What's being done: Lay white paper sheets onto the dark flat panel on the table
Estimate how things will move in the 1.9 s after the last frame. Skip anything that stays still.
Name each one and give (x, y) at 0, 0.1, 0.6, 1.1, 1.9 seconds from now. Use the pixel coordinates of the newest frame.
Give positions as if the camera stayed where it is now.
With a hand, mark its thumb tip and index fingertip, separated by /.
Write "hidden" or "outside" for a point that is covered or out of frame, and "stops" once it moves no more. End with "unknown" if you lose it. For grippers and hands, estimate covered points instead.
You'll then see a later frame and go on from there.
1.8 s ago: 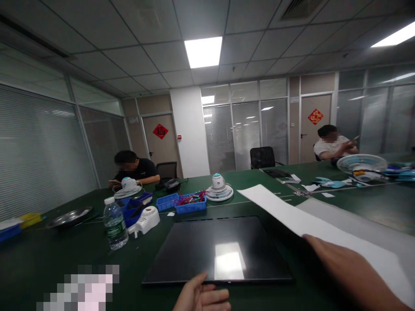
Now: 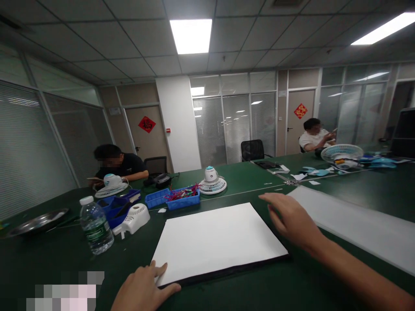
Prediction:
thin translucent sheet: (353, 223) (353, 223) (352, 220) (265, 239) (216, 243)
left hand: (174, 284)/(164, 266) (173, 286)/(165, 268) (173, 291)/(169, 261) (172, 289)/(170, 263) (170, 296)/(167, 257)
right hand: (276, 216)/(265, 202) (300, 213)/(296, 200) (318, 216)/(315, 222) (247, 267)/(238, 264) (258, 243)/(258, 233)

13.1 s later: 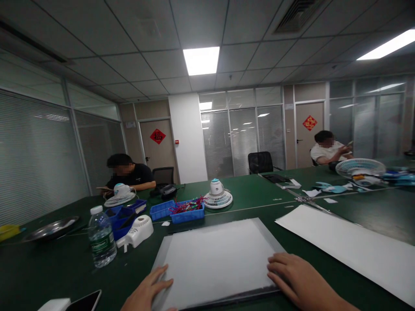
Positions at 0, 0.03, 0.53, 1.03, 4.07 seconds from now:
white paper sheet: (350, 244) (350, 244) (350, 244) (350, 244) (244, 253)
left hand: outside/(172, 282) (172, 310)/(171, 282) (168, 301)/(171, 273) (164, 295)/(165, 271) (165, 287)/(170, 271)
right hand: (271, 276)/(267, 276) (270, 277)/(266, 275) (280, 260)/(271, 250) (315, 241)/(314, 244) (281, 259)/(275, 255)

